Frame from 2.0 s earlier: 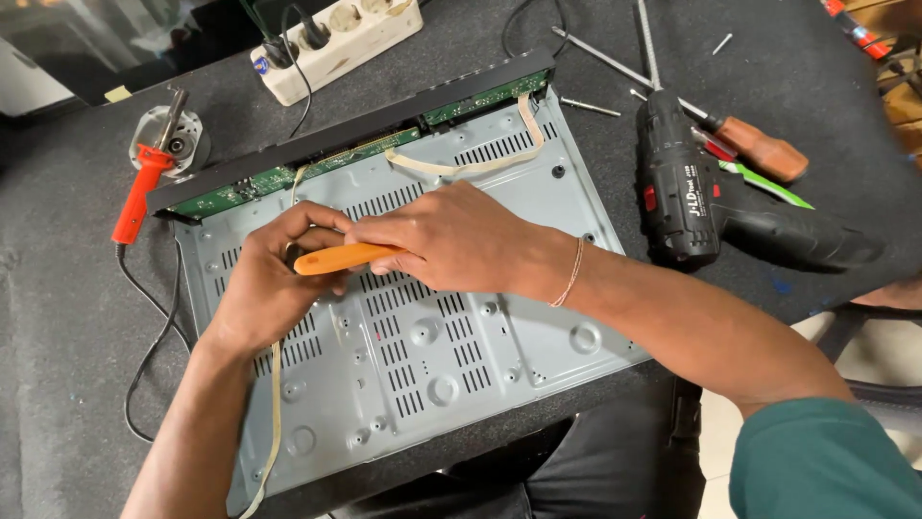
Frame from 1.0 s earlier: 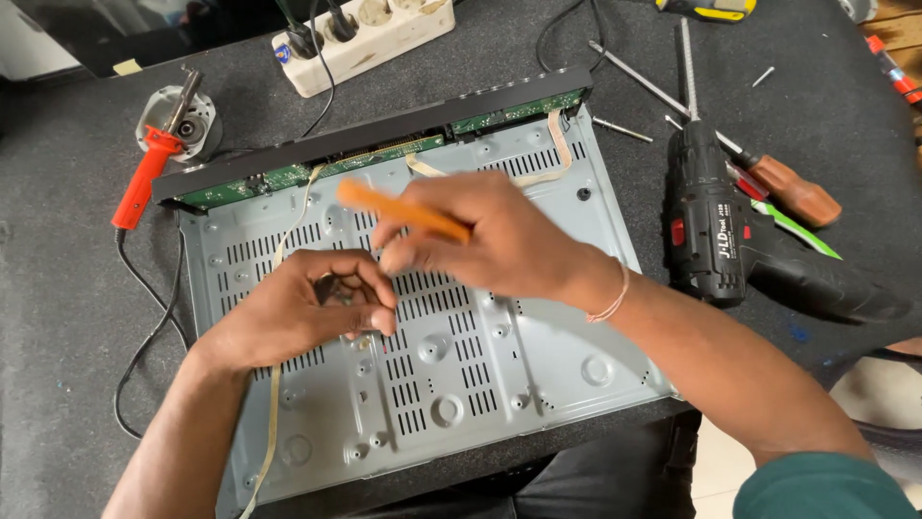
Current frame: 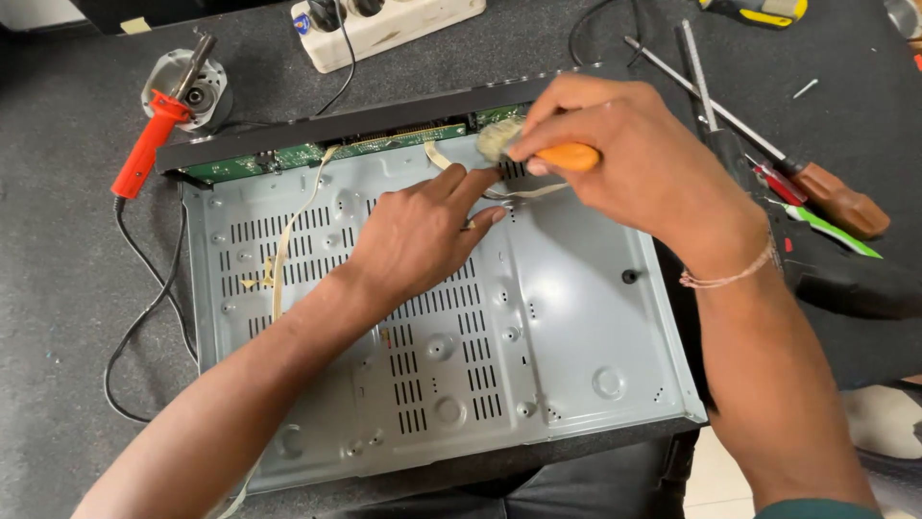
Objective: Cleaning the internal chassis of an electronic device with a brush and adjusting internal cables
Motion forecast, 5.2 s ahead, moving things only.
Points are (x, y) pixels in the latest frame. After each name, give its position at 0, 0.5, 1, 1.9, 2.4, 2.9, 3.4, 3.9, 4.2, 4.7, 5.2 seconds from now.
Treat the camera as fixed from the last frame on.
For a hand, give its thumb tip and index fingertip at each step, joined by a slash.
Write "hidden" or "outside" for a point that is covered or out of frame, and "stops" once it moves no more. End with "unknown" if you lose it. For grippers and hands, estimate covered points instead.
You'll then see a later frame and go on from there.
orange-handled brush: (545, 150) (556, 152) (575, 158) (568, 147) (557, 136) (530, 142) (535, 147) (548, 131) (621, 80) (600, 114) (610, 95)
short cream ribbon cable: (516, 195) (499, 196) (503, 197) (493, 202) (492, 205) (489, 205) (491, 204) (489, 204) (481, 138) (483, 126) (488, 127)
left hand: (499, 215)/(489, 176) (489, 227)/(492, 173) (485, 229)/(492, 174) (480, 228)/(488, 184) (473, 225)/(490, 198) (470, 224)/(485, 201) (472, 222)/(487, 199) (470, 218)/(472, 200) (448, 158)/(435, 148) (438, 141)/(414, 150) (438, 142)/(409, 155)
right hand: (540, 155)/(510, 156) (564, 155)/(528, 145) (568, 178)/(546, 150) (540, 171)/(529, 159) (541, 147)/(521, 148) (505, 153)/(518, 161) (528, 159)/(531, 171) (529, 149)/(575, 176) (586, 77)/(587, 103) (575, 132)/(601, 162) (585, 121)/(589, 126)

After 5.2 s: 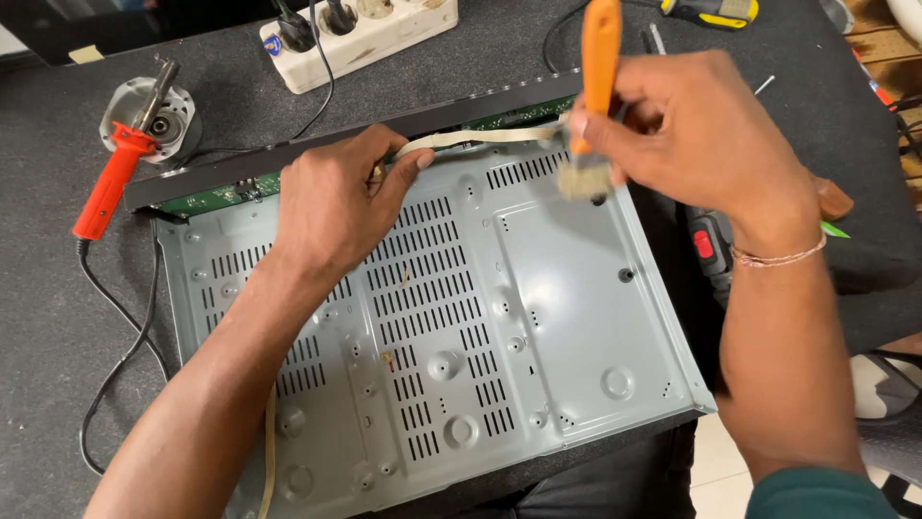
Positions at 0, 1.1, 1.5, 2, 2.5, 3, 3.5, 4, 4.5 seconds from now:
orange-handled brush: (595, 98) (622, 188) (614, 122) (566, 205) (544, 232) (520, 249) (515, 246) (500, 210) (447, 276)
short cream ribbon cable: (478, 137) (483, 137) (484, 140) (476, 140) (470, 139) (464, 144) stops
right hand: (573, 125)/(576, 130) (609, 189)/(660, 221) (586, 139)/(581, 148) (546, 234)/(515, 242) (533, 263)/(508, 275) (515, 270)/(499, 297) (504, 264)/(482, 269) (479, 223)/(467, 230) (430, 299)/(421, 299)

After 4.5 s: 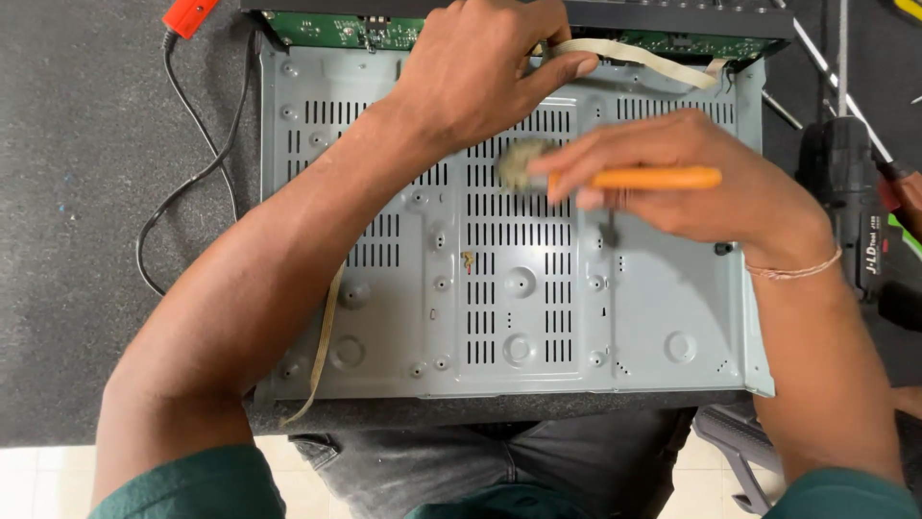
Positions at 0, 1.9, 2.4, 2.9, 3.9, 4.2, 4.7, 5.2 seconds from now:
orange-handled brush: (612, 177) (672, 385) (792, 399) (618, 484) (749, 253) (743, 220) (671, 189) (641, 37)
short cream ribbon cable: (637, 55) hidden hidden hidden (633, 90) (629, 97) (619, 97) (587, 61)
right hand: (587, 196)/(565, 197) (620, 406)/(617, 391) (724, 390)/(729, 374) (592, 472)/(579, 445) (693, 254)/(679, 244) (691, 235)/(675, 220) (627, 222)/(613, 212) (627, 41)/(618, 49)

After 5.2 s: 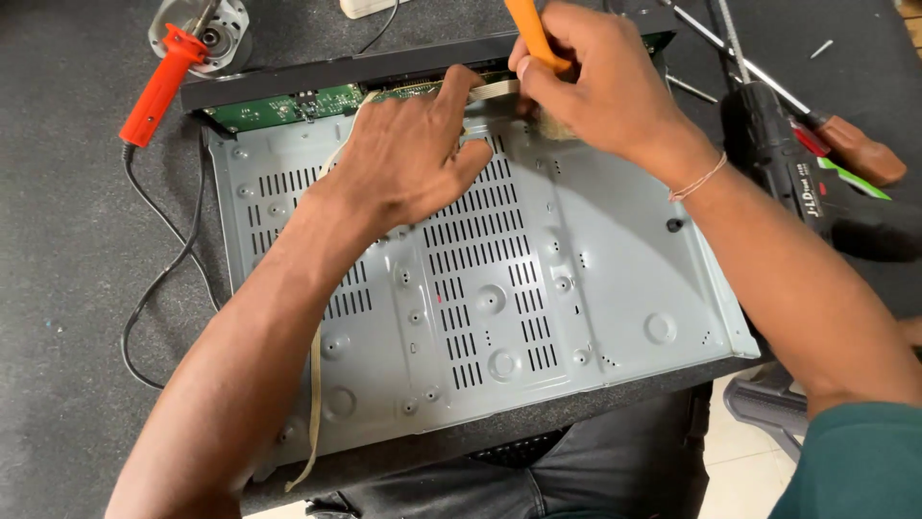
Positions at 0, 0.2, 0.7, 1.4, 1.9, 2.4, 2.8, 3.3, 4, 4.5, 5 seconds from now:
orange-handled brush: (542, 58) (543, 56) (534, 99) (536, 84) (539, 81) (534, 82) (533, 79) (543, 83) (536, 105) (550, 84) (539, 93)
short cream ribbon cable: (501, 88) (505, 83) (515, 116) (520, 105) (516, 100) (515, 102) (514, 102) (519, 104) (515, 111) (527, 102) (521, 108)
small dark metal blade: hidden hidden (413, 143) (449, 136) (469, 132) (469, 135) (470, 129) (463, 128) (507, 127) (491, 123) (492, 130)
left hand: (473, 141)/(467, 98) (474, 141)/(470, 82) (419, 161)/(418, 153) (492, 136)/(483, 137) (498, 124)/(490, 127) (500, 126)/(490, 129) (499, 128)/(490, 132) (494, 123)/(487, 127) (499, 123)/(496, 127) (479, 128)/(484, 124) (478, 133)/(485, 131)
right hand: (531, 64)/(525, 71) (534, 72)/(528, 81) (526, 113)/(574, 125) (537, 104)/(561, 113) (537, 100)/(560, 107) (537, 104)/(558, 109) (537, 102)/(557, 106) (539, 105)/(556, 113) (521, 138)/(529, 138) (546, 109)/(558, 107) (540, 116)/(557, 113)

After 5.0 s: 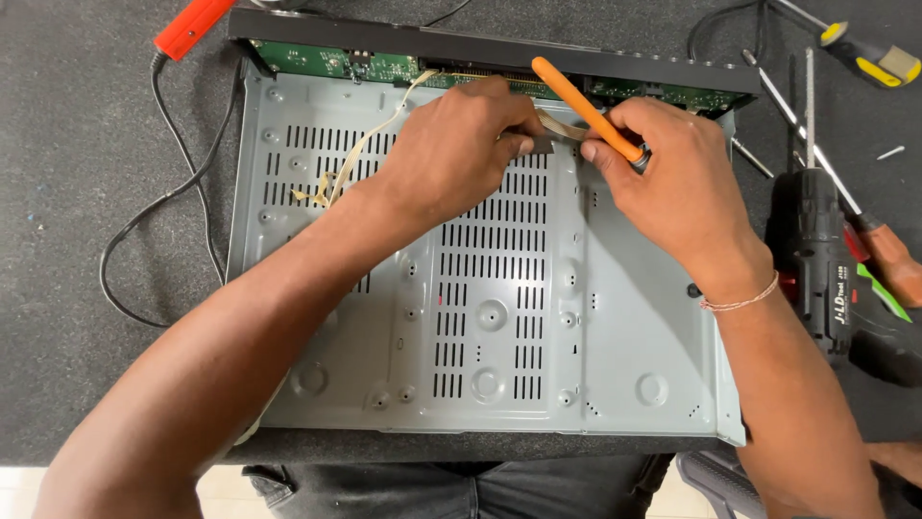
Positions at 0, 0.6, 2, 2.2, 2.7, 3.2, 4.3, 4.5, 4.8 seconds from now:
orange-handled brush: (599, 121) (608, 109) (621, 148) (618, 146) (621, 143) (608, 147) (597, 151) stops
short cream ribbon cable: (579, 134) (578, 128) (562, 143) stops
long thin cream cable: (334, 196) (334, 196) (334, 196) (334, 196) (272, 407) (281, 408) (292, 346) (291, 356) (292, 357)
small dark metal blade: (540, 146) (535, 175) (507, 131) (498, 120) (448, 102) (467, 108) (454, 126) (458, 131) (452, 124)
left hand: (525, 144)/(532, 144) (518, 155)/(527, 161) (489, 113)/(487, 121) (477, 107)/(478, 111) (425, 127)/(426, 108) (452, 113)/(445, 109) (428, 140)/(424, 118) (410, 139)/(428, 125) (406, 129)/(422, 113)
right hand: (593, 145)/(612, 147) (592, 123)/(632, 163) (577, 172)/(568, 175) (575, 167)/(568, 152) (582, 158)/(580, 141) (577, 163)/(579, 157) (570, 170)/(562, 156) stops

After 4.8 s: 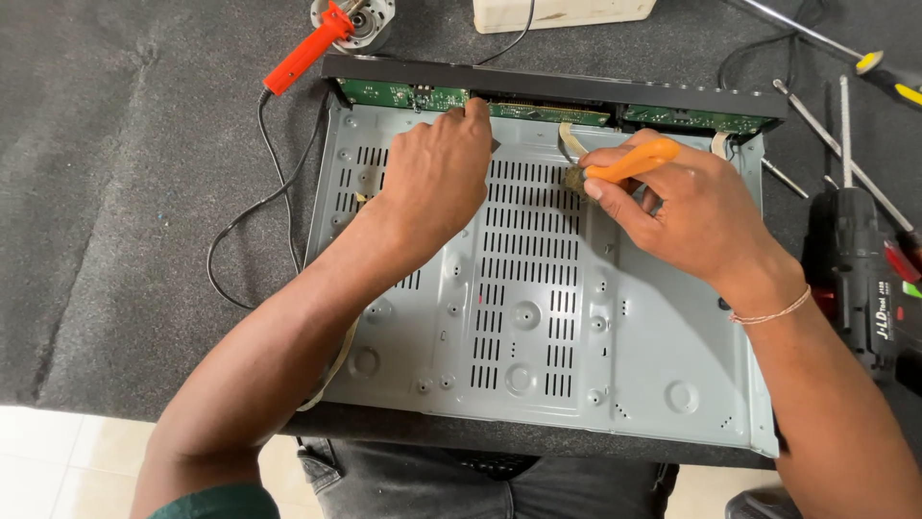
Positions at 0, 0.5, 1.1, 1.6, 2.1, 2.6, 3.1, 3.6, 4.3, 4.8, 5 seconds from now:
left hand: (454, 150)/(468, 136) (458, 153)/(468, 138) (447, 157)/(473, 141) (467, 151)/(476, 140) (483, 150)/(480, 139) (460, 149)/(482, 137) (455, 156)/(482, 139) (459, 152)/(484, 137) (464, 156)/(484, 138) (454, 158)/(482, 136) (455, 157)/(482, 138)

